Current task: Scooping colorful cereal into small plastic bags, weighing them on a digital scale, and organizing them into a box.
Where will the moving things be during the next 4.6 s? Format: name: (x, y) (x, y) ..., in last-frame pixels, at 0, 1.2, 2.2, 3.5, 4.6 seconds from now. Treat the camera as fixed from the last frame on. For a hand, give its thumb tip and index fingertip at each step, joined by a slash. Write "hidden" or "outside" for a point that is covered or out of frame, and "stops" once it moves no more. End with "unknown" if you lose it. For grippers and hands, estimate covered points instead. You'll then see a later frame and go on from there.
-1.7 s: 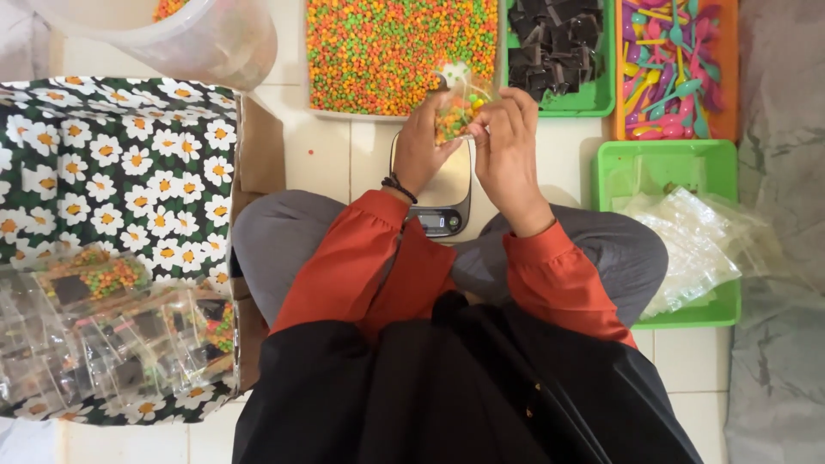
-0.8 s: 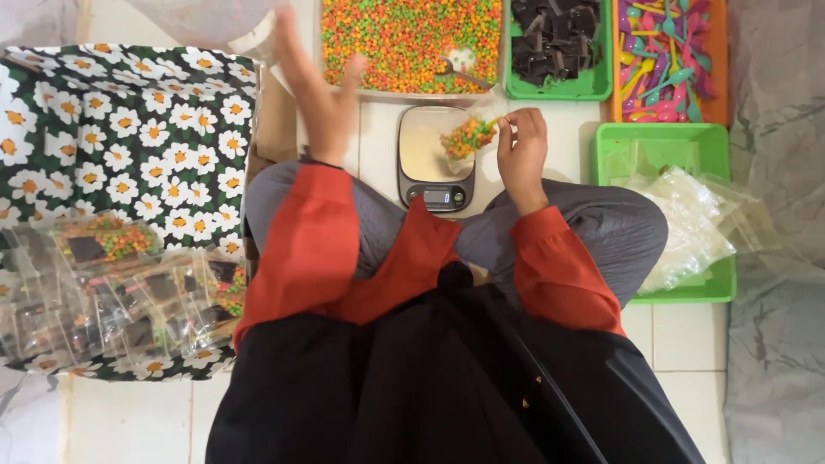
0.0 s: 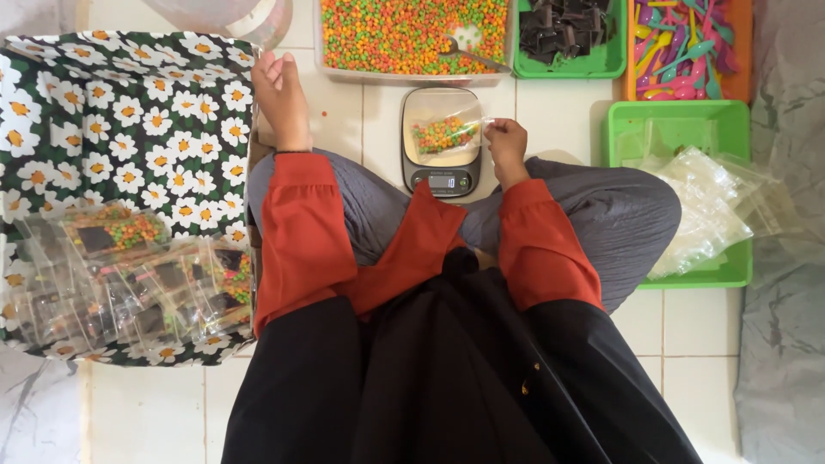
clear plastic bag filled with cereal: (446, 134) (454, 128) (434, 37) (445, 52) (455, 69)
small dark chocolate packet: hidden hidden hidden outside (455, 66)
left hand: (287, 60)/(273, 52) (401, 110)/(390, 84) (454, 58)/(419, 3) (459, 77)/(438, 8) (468, 88)/(461, 23)
right hand: (489, 129)/(489, 124) (491, 122)/(488, 122) (619, 27)/(616, 28) outside (460, 66)/(467, 49)

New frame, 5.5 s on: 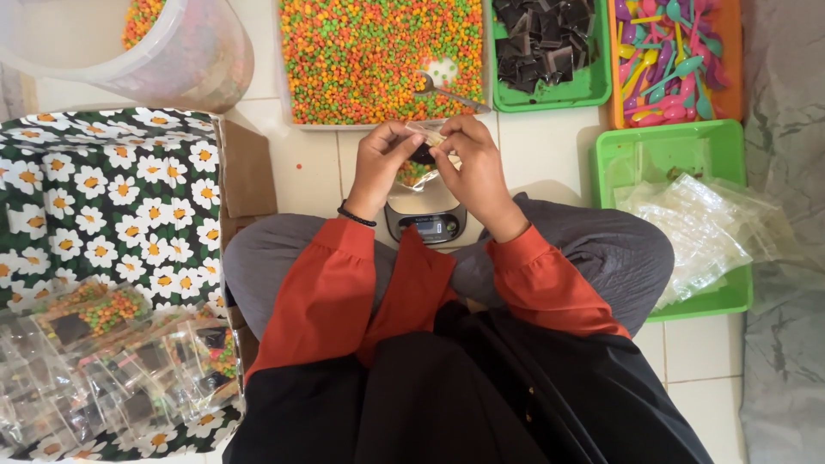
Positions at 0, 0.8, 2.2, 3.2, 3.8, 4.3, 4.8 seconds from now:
left hand: (420, 141)/(416, 139) (428, 148)/(426, 139) (430, 148)/(428, 140) (425, 155)/(422, 156) stops

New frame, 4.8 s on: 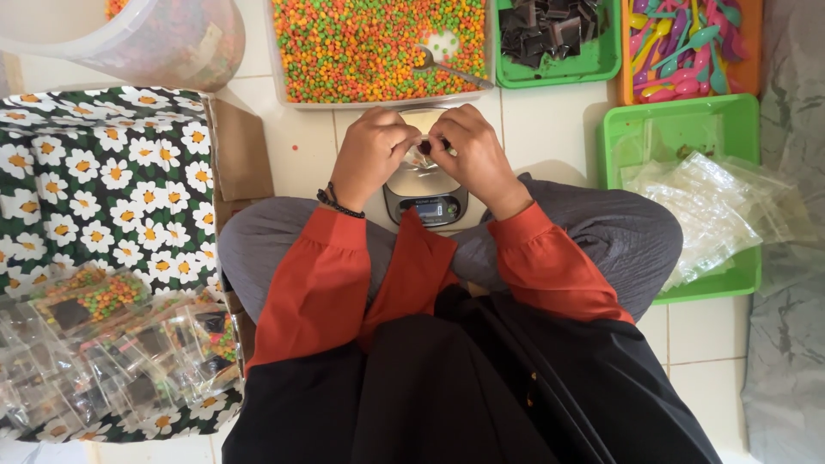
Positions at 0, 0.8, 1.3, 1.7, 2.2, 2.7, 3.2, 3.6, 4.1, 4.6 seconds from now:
clear plastic bag filled with cereal: (420, 155) (425, 150) (420, 167) (268, 197) (46, 336) (19, 344) (12, 359) (16, 362) (16, 362) hidden
small dark chocolate packet: (424, 147) (428, 140) (416, 154) (288, 166) (71, 299) hidden hidden hidden hidden hidden
left hand: (415, 135)/(418, 137) (411, 131)/(412, 133) (410, 142)/(409, 145) (276, 159)/(276, 158) (54, 304)/(49, 305) (43, 315)/(38, 307) (62, 324)/(14, 320) (139, 268)/(130, 275) (210, 219)/(195, 198) (350, 165)/(338, 131)
right hand: (433, 132)/(433, 137) (447, 130)/(444, 130) (438, 149)/(436, 133) (454, 141)/(451, 132) (460, 148)/(459, 142) (459, 150)/(460, 144) (456, 152)/(457, 145) (456, 152)/(459, 145) (456, 152)/(458, 144) (471, 143)/(470, 129)

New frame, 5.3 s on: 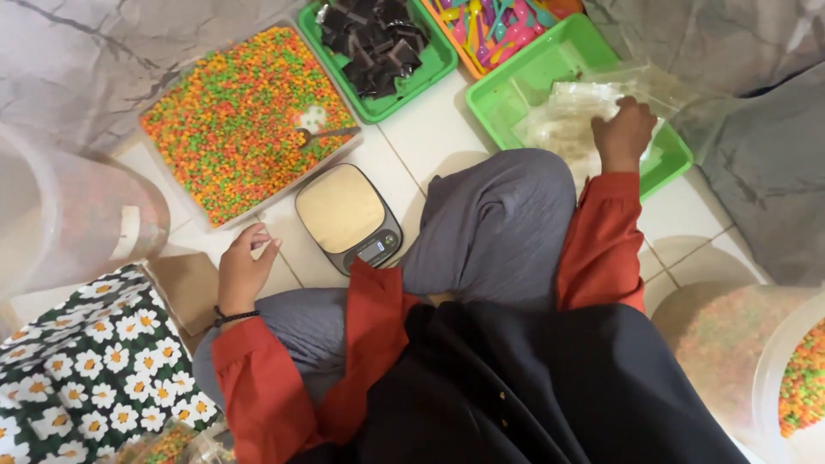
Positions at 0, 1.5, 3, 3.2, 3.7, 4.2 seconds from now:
small clear plastic zip bag: (629, 101) (289, 199) (273, 180) (282, 179) (311, 208) (331, 206)
left hand: (279, 242)/(262, 227) (286, 213)/(288, 208) (320, 219)/(309, 223) (320, 217)/(308, 224) (348, 232)/(302, 193) (319, 223)/(294, 180)
right hand: (595, 120)/(618, 103) (317, 179)/(300, 158) (319, 211)/(307, 195) (321, 199)/(308, 202) (327, 194)/(315, 185) (346, 188)/(328, 183)

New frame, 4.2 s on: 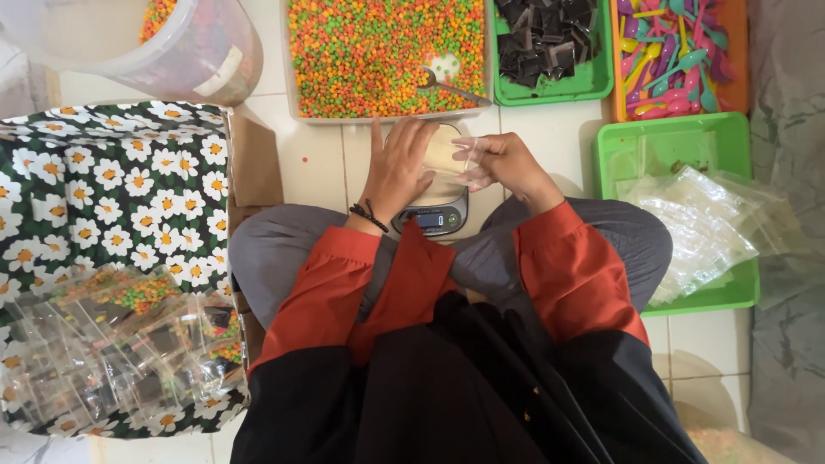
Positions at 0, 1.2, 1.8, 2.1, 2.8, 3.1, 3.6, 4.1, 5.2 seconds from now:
small clear plastic zip bag: (451, 162) (451, 161) (419, 130) (420, 127) (417, 127) (418, 130) (425, 151) (429, 148) (317, 66)
pink plastic spoon: hidden hidden hidden hidden hidden (682, 65) (500, 72) (439, 138) hidden
left hand: (428, 173)/(438, 122) (460, 182)/(465, 129) (428, 146)/(415, 97) (430, 145)/(413, 95) (433, 145)/(412, 93) (432, 146)/(411, 95) (440, 162)/(426, 108) (441, 175)/(428, 117) (340, 80)/(294, 42)
right hand: (473, 153)/(458, 140) (467, 158)/(452, 137) (652, 88)/(655, 82) (626, 85)/(637, 97) (675, 83)/(687, 70) (692, 76)/(689, 68) (517, 93)/(513, 87) (433, 145)/(440, 138) (468, 83)/(471, 74)

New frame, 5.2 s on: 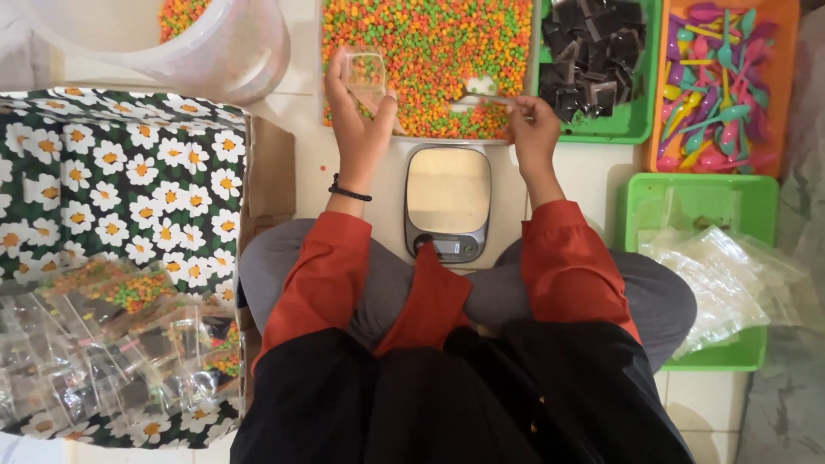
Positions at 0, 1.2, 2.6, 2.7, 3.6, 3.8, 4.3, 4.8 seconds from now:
small clear plastic zip bag: (366, 80) (378, 82) (403, 70) (403, 70) (404, 94) (407, 92) (408, 77) (404, 84)
metal spoon: (492, 98) (463, 94) (514, 55) (501, 69) (472, 81) (457, 74) (508, 73) (492, 84)
left hand: (387, 97)/(346, 52) (390, 108)/(366, 47) (425, 81)/(384, 30) (424, 82)/(385, 30) (428, 107)/(413, 58) (435, 98)/(411, 51) (424, 88)/(393, 42) (418, 92)/(395, 47)
right hand: (510, 109)/(515, 99) (493, 91)/(482, 90) (554, 71)/(547, 61) (536, 81)/(525, 74) (528, 69)/(509, 71) (499, 77)/(489, 69) (544, 84)/(535, 77) (549, 79)/(532, 80)

